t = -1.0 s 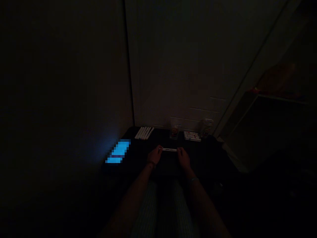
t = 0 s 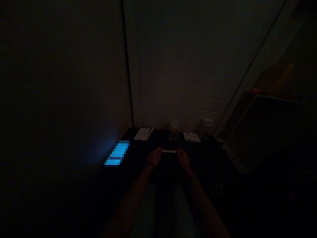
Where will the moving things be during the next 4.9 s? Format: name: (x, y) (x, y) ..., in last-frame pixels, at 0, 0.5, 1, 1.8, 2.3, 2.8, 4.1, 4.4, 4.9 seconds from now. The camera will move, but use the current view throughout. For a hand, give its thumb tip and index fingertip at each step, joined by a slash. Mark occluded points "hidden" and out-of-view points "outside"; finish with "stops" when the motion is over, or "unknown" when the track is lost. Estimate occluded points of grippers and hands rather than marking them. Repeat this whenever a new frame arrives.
white marker pen: (169, 151) (170, 151) (170, 151) (169, 150) (184, 127) (176, 121) (175, 130) stops
white marker pen: (150, 134) (150, 134) (150, 134) (150, 134) (150, 134) (150, 134) (150, 134) (150, 135) (156, 140)
left hand: (162, 150)/(162, 151) (163, 150)/(163, 151) (162, 149)/(162, 149) (159, 147)/(161, 150) (159, 148)/(161, 151) (161, 149)/(161, 152) (150, 140)/(152, 138) (150, 139)/(150, 137) (149, 142)/(149, 142)
right hand: (179, 151)/(177, 152) (179, 151)/(177, 151) (181, 150)/(177, 150) (182, 150)/(178, 151) (196, 126)/(193, 127) (179, 114)/(180, 115) (181, 146)/(179, 145) stops

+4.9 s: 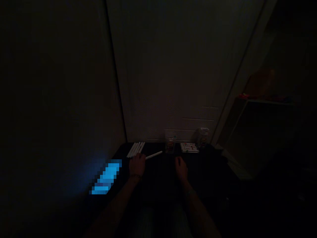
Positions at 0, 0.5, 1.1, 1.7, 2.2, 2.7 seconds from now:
white marker pen: (153, 155) (164, 166) (169, 167) stops
left hand: (145, 159)/(145, 158) (153, 164)/(156, 164) (160, 165)/(161, 167) stops
right hand: (178, 159)/(176, 159) (176, 164)/(172, 167) (180, 164)/(176, 165) (180, 164)/(178, 162) (179, 164)/(177, 164) (179, 164)/(177, 166)

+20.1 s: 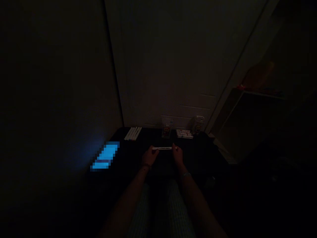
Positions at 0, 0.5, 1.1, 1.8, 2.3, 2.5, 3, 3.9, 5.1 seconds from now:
white marker pen: (164, 148) (164, 148) (164, 148) (164, 148) (164, 148) (164, 148) (165, 149) (175, 139) (162, 148)
left hand: (159, 150)/(156, 151) (160, 151)/(157, 151) (157, 149)/(156, 151) (156, 149)/(156, 151) (159, 149)/(156, 151) (158, 148)/(156, 150) (160, 150)/(157, 152) (165, 154)/(163, 153) (153, 145)/(155, 150)
right hand: (175, 145)/(172, 152) (174, 145)/(172, 151) (174, 145)/(172, 152) (174, 146)/(173, 152) (174, 145)/(173, 152) (175, 145)/(173, 152) (174, 145)/(173, 151) (173, 147)/(170, 145) (171, 148)/(169, 145)

